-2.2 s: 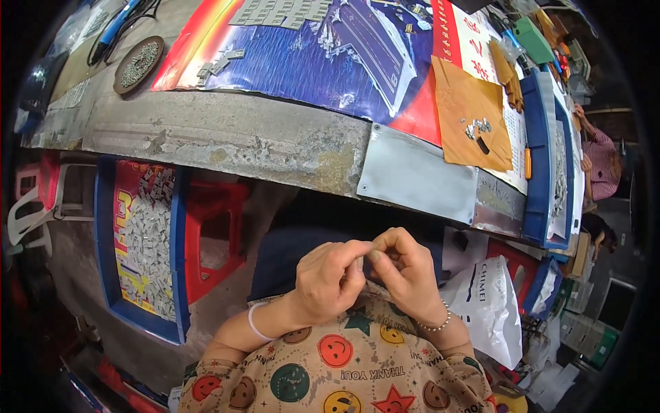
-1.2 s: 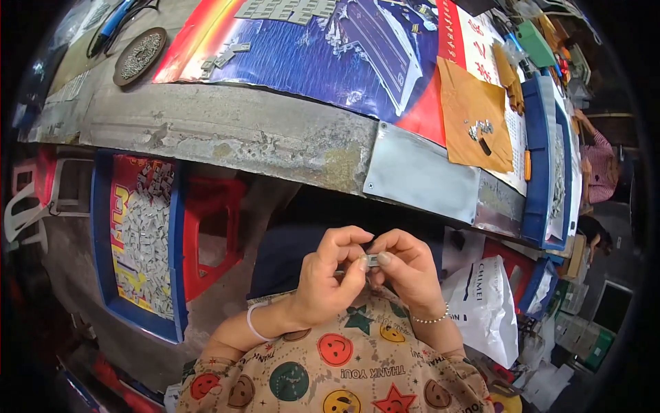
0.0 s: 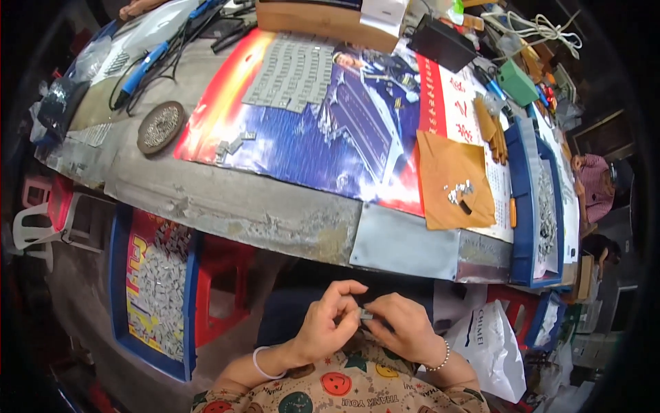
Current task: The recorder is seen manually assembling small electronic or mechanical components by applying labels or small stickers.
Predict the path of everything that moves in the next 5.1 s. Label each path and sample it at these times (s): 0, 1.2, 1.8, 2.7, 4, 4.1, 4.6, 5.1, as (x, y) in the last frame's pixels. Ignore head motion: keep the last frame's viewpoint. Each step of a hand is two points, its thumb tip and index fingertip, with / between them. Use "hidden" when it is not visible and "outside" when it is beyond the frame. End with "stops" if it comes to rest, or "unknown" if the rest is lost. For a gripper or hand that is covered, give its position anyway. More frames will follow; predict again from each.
small gray plastic housing: (366, 315) (316, 107) hidden hidden hidden hidden hidden hidden
small gray plastic housing: (249, 135) (249, 135) (249, 135) (249, 135) (352, 282) (369, 297) (387, 312) (383, 311)
left hand: (355, 314)/(358, 289) (316, 298)/(316, 277) (336, 312)/(340, 296) (333, 317)/(336, 299) (347, 289)/(353, 259) (361, 307)/(368, 274) (380, 317)/(385, 288) (381, 310)/(382, 294)
right hand: (372, 322)/(371, 309) (323, 109)/(329, 105) outside unknown

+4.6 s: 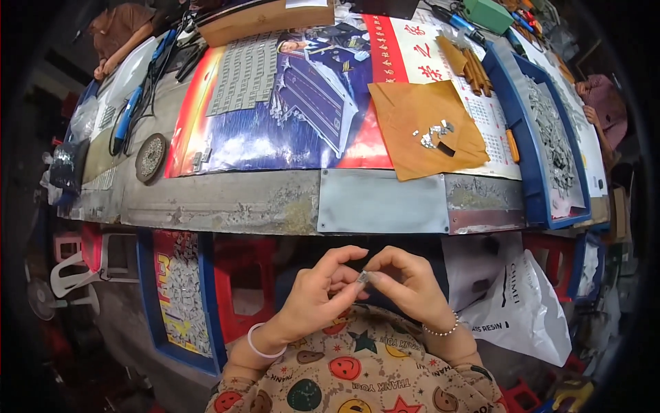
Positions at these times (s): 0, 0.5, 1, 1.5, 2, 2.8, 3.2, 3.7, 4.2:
small gray plastic housing: (363, 279) (362, 279) (344, 282) (340, 282) (344, 281) (355, 288) (353, 289) (344, 271) (339, 271)
tiny shiny metal clip: hidden hidden hidden hidden (377, 230) (363, 273) (359, 278) (356, 272) hidden
left hand: (358, 285)/(360, 254) (358, 278)/(359, 261) (343, 282)/(348, 268) (336, 283)/(340, 272) (337, 276)/(342, 269) (351, 281)/(354, 278) (350, 283)/(353, 280) (339, 274)/(341, 258) (337, 278)/(334, 259)
right hand: (374, 276)/(371, 268) (364, 282)/(364, 279) (429, 143)/(434, 142) (419, 132)/(425, 130) (384, 232)/(382, 217) (369, 270)/(367, 262) (365, 279)/(367, 276) (359, 275)/(365, 272) (352, 273)/(356, 272)

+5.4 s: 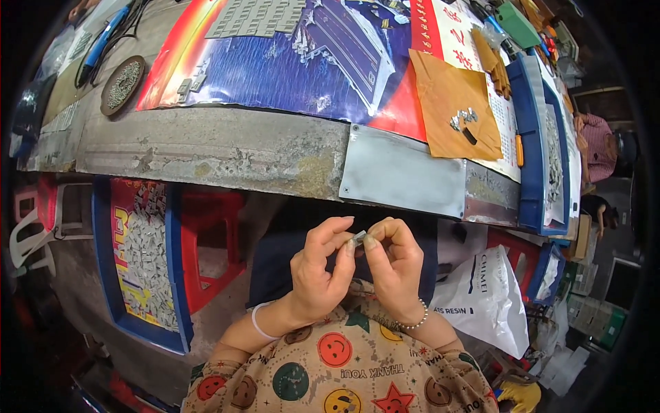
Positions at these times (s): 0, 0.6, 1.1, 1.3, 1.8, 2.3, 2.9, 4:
small gray plastic housing: (358, 237) (355, 236) (353, 238) (359, 244) (358, 250) (362, 263) (365, 264) (371, 274)
left hand: (348, 246)/(345, 219) (349, 246)/(345, 224) (345, 246)/(340, 223) (346, 247)/(342, 220) (349, 251)/(347, 221) (356, 262)/(361, 232) (357, 262)/(363, 231) (361, 271)/(374, 243)
right hand: (365, 240)/(371, 240) (363, 236)/(366, 236) (361, 238)/(357, 230) (372, 240)/(362, 237) (368, 241)/(361, 240) (372, 268)/(374, 258) (376, 266)/(377, 260) (381, 280)/(383, 272)

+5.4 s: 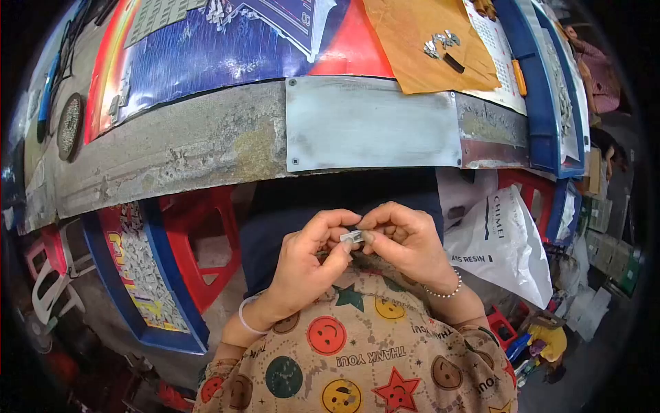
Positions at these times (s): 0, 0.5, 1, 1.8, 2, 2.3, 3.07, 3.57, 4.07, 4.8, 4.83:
small gray plastic housing: (351, 237) (348, 233) (349, 231) (344, 222) (345, 222) (342, 220) (343, 217) (349, 223) (353, 235) (351, 217) (351, 216)
tiny shiny metal clip: (359, 236) (358, 231) (357, 224) (355, 212) (356, 211) hidden hidden (359, 213) (355, 219) hidden hidden
left hand: (347, 246)/(353, 220) (346, 241)/(349, 223) (350, 233)/(351, 216) (347, 227)/(347, 212) (347, 225)/(346, 211) (344, 222)/(343, 208) (342, 219)/(344, 208) (348, 223)/(347, 214) (347, 226)/(346, 227) (340, 222)/(346, 204) (339, 221)/(345, 202)
right hand: (369, 235)/(363, 228) (368, 236)/(366, 226) (364, 225)/(368, 217) (359, 217)/(360, 209) (359, 217)/(362, 214) (359, 213)/(358, 207) (359, 213)/(356, 201) (366, 209)/(366, 195) (367, 210)/(362, 201) (367, 221)/(370, 221) (367, 220)/(369, 220)

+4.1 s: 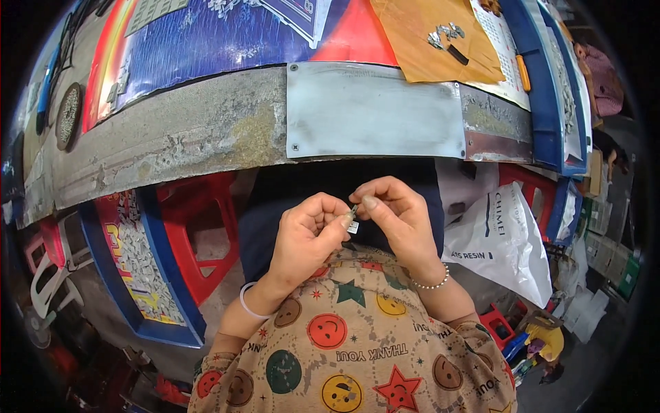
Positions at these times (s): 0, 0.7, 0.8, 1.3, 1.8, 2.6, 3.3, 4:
small gray plastic housing: (353, 226) (351, 208) (351, 206) (347, 207) (339, 209) (348, 220) (354, 228) (355, 241)
left hand: (347, 217)/(346, 218) (340, 213)/(346, 194) (339, 212)/(345, 192) (343, 215)/(345, 195) (340, 214)/(343, 198) (339, 222)/(338, 197) (341, 229)/(340, 202) (340, 235)/(341, 207)
right hand: (368, 200)/(363, 191) (368, 211)/(371, 212) (368, 211)/(370, 211) (358, 203)/(361, 203) (352, 201)/(353, 191) (365, 207)/(359, 195) (366, 236)/(361, 216) (371, 241)/(363, 229)

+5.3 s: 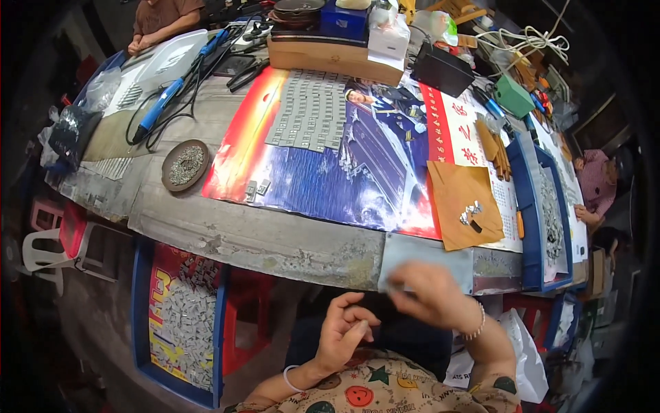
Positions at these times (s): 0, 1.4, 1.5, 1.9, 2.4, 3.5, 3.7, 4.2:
small gray plastic housing: (391, 288) (331, 150) (331, 150) hidden hidden hidden hidden hidden
small gray plastic housing: (264, 187) (264, 187) (264, 187) (264, 187) (264, 187) (330, 227) (380, 269) (405, 314)
left hand: (365, 324)/(359, 296) (361, 324)/(354, 299) (357, 321)/(352, 299) (327, 306)/(325, 290) (256, 222)/(256, 208) (319, 222)/(322, 209) (369, 269)/(371, 256) (399, 308)/(401, 297)
right hand: (395, 296)/(394, 281) (349, 157)/(351, 154) (358, 182)/(353, 176) (554, 409)/outside (579, 389)/(570, 384) (408, 344)/(405, 336) (403, 335)/(398, 327) (410, 321)/(402, 318)

